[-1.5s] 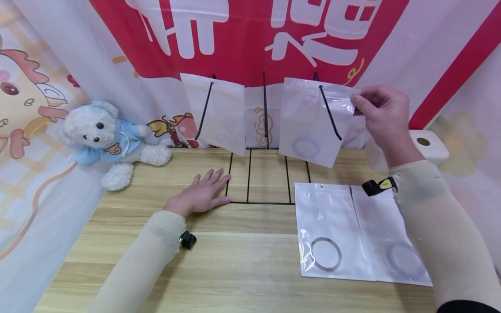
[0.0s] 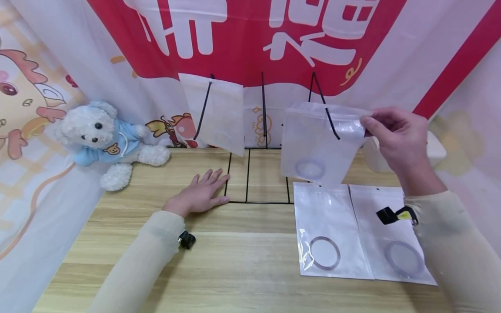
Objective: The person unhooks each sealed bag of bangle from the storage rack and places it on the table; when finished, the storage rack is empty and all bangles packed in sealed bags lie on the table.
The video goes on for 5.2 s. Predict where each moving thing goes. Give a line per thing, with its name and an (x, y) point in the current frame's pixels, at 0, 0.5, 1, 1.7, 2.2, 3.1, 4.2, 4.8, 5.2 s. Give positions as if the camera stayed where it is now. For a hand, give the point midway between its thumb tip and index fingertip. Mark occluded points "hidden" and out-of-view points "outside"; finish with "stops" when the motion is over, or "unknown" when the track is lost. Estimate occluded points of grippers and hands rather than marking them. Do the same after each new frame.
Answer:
sealed bag with lavender bangle: (321, 144) (322, 150) (325, 161) (328, 168) (331, 172) (302, 192) (262, 208) (263, 218) (266, 225)
right hand: (359, 114) (364, 123) (369, 134) (376, 142) (382, 147) (346, 171) (293, 172) (284, 181) (286, 182)

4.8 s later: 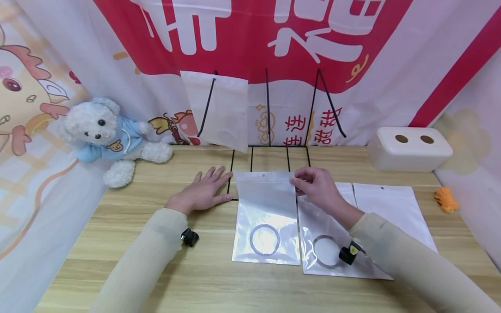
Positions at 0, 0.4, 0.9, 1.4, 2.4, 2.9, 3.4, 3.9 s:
right hand: (288, 179) (289, 181) (289, 183) (289, 183) (298, 163) stops

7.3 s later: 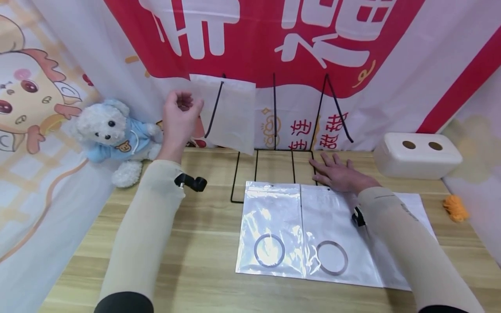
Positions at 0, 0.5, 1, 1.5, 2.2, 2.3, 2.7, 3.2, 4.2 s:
sealed bag with white bangle: (228, 113) (226, 113) (227, 113) (226, 114) (225, 114) (225, 113) (227, 114) (227, 119) (220, 132)
left hand: (194, 97) (192, 85) (192, 87) (192, 88) (190, 86) (189, 87) (190, 88) (189, 93) (182, 103)

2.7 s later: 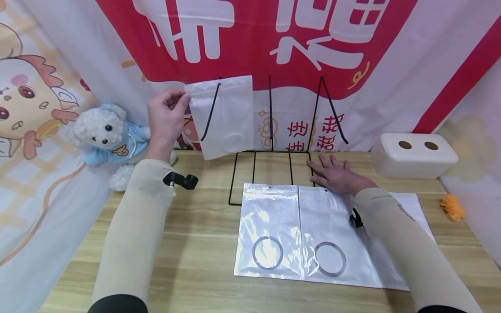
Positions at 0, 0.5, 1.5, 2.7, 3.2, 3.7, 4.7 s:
sealed bag with white bangle: (223, 116) (224, 121) (216, 135) (213, 150) (210, 159) (207, 166) (194, 185)
left hand: (186, 92) (186, 96) (179, 106) (170, 121) (168, 129) (162, 137) (147, 156)

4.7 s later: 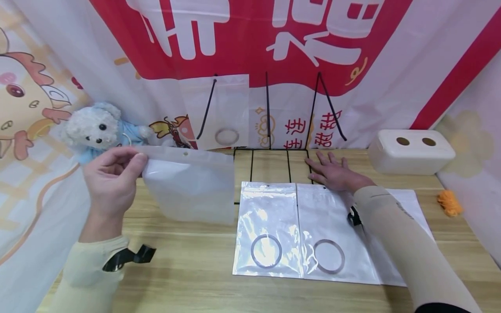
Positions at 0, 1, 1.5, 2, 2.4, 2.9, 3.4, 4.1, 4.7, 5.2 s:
sealed bag with white bangle: (190, 184) (190, 209) (199, 218) (203, 225) stops
left hand: (141, 156) (150, 173) (172, 178) (182, 184) (184, 185) (184, 185) (185, 185) (184, 184) (176, 164) (172, 133)

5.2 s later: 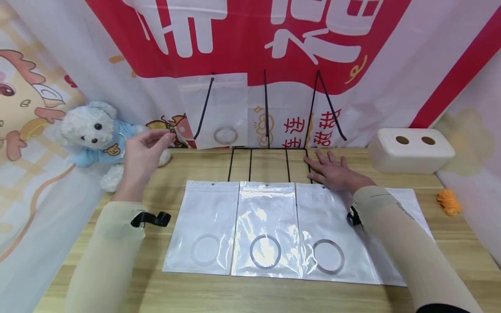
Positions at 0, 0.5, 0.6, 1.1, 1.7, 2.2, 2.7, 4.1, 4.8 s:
sealed bag with grey-brown bangle: (217, 111) (217, 111) (217, 111) (217, 111) (217, 112) (216, 112) (215, 114) (214, 126) (211, 137)
left hand: (169, 132) (169, 107) (169, 103) (175, 90) (181, 84) (182, 83) (180, 82) (175, 94) (170, 105)

